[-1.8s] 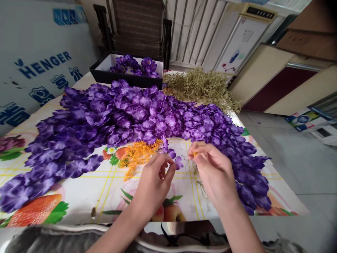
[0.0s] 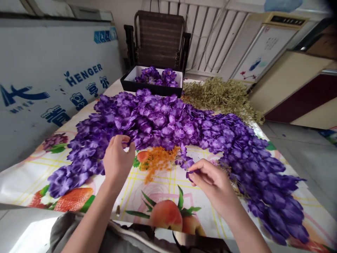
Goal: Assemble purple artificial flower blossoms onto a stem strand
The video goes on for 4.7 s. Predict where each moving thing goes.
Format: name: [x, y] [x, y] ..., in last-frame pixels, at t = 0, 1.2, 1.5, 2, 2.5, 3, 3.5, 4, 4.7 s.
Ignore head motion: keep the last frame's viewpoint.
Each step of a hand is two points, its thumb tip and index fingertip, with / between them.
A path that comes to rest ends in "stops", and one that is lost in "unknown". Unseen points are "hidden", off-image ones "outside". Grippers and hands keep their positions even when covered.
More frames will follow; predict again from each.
small purple petal piece: [190, 176] [183, 173] [185, 164] [185, 180] [186, 182] [190, 184] [197, 186] [202, 182] [197, 178]
large purple petal piece: [128, 142] [143, 146] [169, 179] [176, 183] [183, 186] [189, 187] [195, 188] [200, 185] [195, 179]
left hand: [135, 142]/[133, 141] [135, 150]/[129, 155] [159, 176]/[154, 182] [178, 193]/[167, 186] [179, 181]/[179, 193] [185, 187]/[183, 201] [189, 181]/[194, 187] [196, 180]/[204, 185] [181, 160]/[186, 154]
right hand: [189, 172]/[189, 174] [182, 172]/[181, 171] [187, 170]/[186, 168] [187, 180]/[188, 180] [189, 189]/[189, 192] [193, 193]/[196, 196] [199, 190]/[205, 193] [207, 186]/[209, 196] [198, 176]/[196, 178]

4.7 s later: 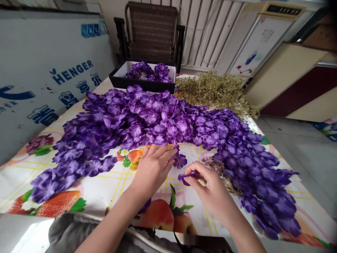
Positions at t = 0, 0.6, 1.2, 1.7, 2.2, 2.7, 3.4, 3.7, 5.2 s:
stem strand with purple blossoms: [179, 158] [183, 176] [184, 191] [176, 202] [175, 198] [173, 202] [174, 200] [175, 173] [177, 183]
small purple petal piece: [187, 177] [194, 193] [200, 202] [192, 199] [189, 197] [189, 200] [189, 188] [191, 169] [187, 164]
large purple petal piece: [185, 179] [192, 196] [200, 211] [192, 202] [190, 204] [189, 207] [188, 193] [192, 170] [187, 166]
left hand: [172, 159]/[177, 153] [182, 177]/[189, 182] [189, 198]/[187, 207] [181, 194]/[183, 203] [179, 194]/[181, 205] [179, 197]/[181, 208] [178, 185]/[181, 193] [175, 175]/[178, 180] [180, 183]/[177, 186]
right hand: [188, 175]/[187, 177] [193, 192]/[191, 196] [198, 201]/[203, 218] [193, 192]/[195, 207] [188, 193]/[189, 206] [187, 195]/[189, 210] [185, 185]/[189, 191] [190, 169]/[196, 170] [185, 165]/[188, 164]

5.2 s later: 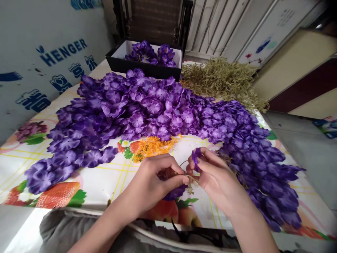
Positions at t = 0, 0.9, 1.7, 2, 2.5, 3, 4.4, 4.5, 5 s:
stem strand with purple blossoms: [185, 179] [181, 167] [193, 183] [203, 181] [201, 190] [182, 189] [217, 215] [239, 228] [222, 209]
small purple petal piece: [196, 159] [186, 147] hidden hidden hidden hidden hidden hidden hidden
large purple petal piece: [196, 160] [186, 147] hidden hidden hidden hidden hidden hidden hidden
left hand: [189, 179]/[185, 182] [180, 166]/[180, 167] [176, 165]/[180, 169] [180, 172]/[185, 174] [177, 165]/[180, 166] [179, 181]/[183, 184] [198, 208]/[208, 183] [214, 221]/[216, 188] [212, 202]/[213, 216]
right hand: [195, 159]/[197, 158] [192, 164]/[200, 143] [202, 161]/[204, 162] [203, 162]/[210, 161] [199, 167]/[200, 169] [195, 170]/[196, 168] [233, 207]/[234, 216] [253, 213]/[254, 217] [243, 158]/[216, 162]

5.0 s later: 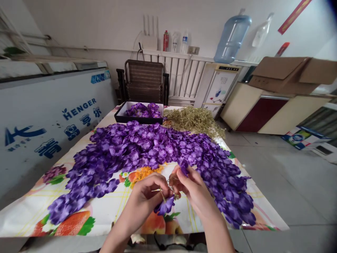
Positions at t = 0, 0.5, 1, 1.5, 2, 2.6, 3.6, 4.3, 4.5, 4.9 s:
stem strand with purple blossoms: [172, 191] [174, 191] [171, 195] [168, 193] [168, 209] [169, 232] [175, 204] [177, 198] [177, 196] [173, 194]
left hand: [169, 190]/[169, 195] [173, 182]/[173, 179] [174, 182]/[170, 184] [171, 177]/[168, 181] [172, 197]/[172, 193] [174, 218]/[174, 216] [174, 188]/[174, 190] [176, 186]/[175, 181] [175, 186]/[174, 179] [176, 184]/[175, 186]
right hand: [175, 170]/[173, 174] [169, 177]/[169, 172] [175, 170]/[173, 179] [174, 186]/[172, 182] [172, 187]/[172, 189] [180, 195]/[180, 197] [172, 184]/[175, 179] [171, 185]/[170, 174] [171, 183]/[169, 179] [178, 175]/[180, 178]

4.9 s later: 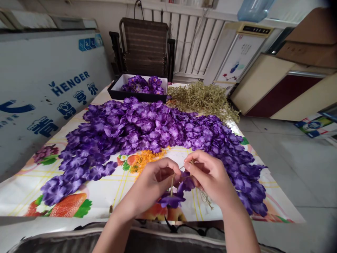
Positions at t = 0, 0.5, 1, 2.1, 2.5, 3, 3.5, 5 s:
stem strand with purple blossoms: [177, 186] [175, 194] [174, 208] [165, 183] [163, 177] [172, 177] stops
small purple petal piece: hidden hidden hidden hidden hidden hidden [176, 128] [178, 160]
left hand: [182, 176]/[181, 177] [177, 174]/[175, 190] [179, 187]/[186, 181] [166, 170]/[172, 166] [164, 177]/[176, 165] [165, 141]/[169, 139] [183, 125]/[181, 123] [177, 159]/[175, 174]
right hand: [184, 164]/[186, 167] [180, 172]/[178, 176] [177, 184]/[180, 186] [176, 166]/[175, 169] [188, 162]/[183, 164] [182, 163]/[179, 160] [177, 156]/[176, 158] [187, 172]/[181, 173]

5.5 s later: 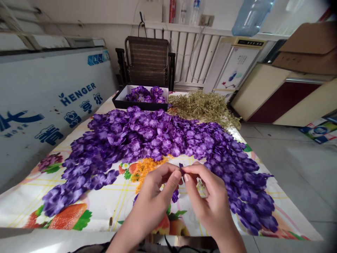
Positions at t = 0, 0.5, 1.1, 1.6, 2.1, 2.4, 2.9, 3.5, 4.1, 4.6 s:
small purple petal piece: [181, 167] [176, 163] [173, 163] [185, 164] [184, 161] [176, 161] [172, 161] [172, 160] [172, 162] [178, 165]
left hand: [182, 171]/[184, 183] [179, 168]/[179, 177] [173, 165]/[176, 177] [169, 165]/[170, 176] [171, 174]/[171, 185] [180, 165]/[181, 174] [178, 164]/[180, 170] [176, 164]/[177, 171] [178, 168]/[179, 172] [182, 172]/[181, 178]
right hand: [189, 177]/[182, 176] [184, 174]/[177, 173] [181, 174]/[174, 172] [189, 161]/[188, 168] [187, 162]/[186, 164] [183, 170]/[176, 169] [181, 173]/[174, 167] [179, 175]/[172, 169] [181, 173]/[174, 172] [182, 167]/[180, 177]

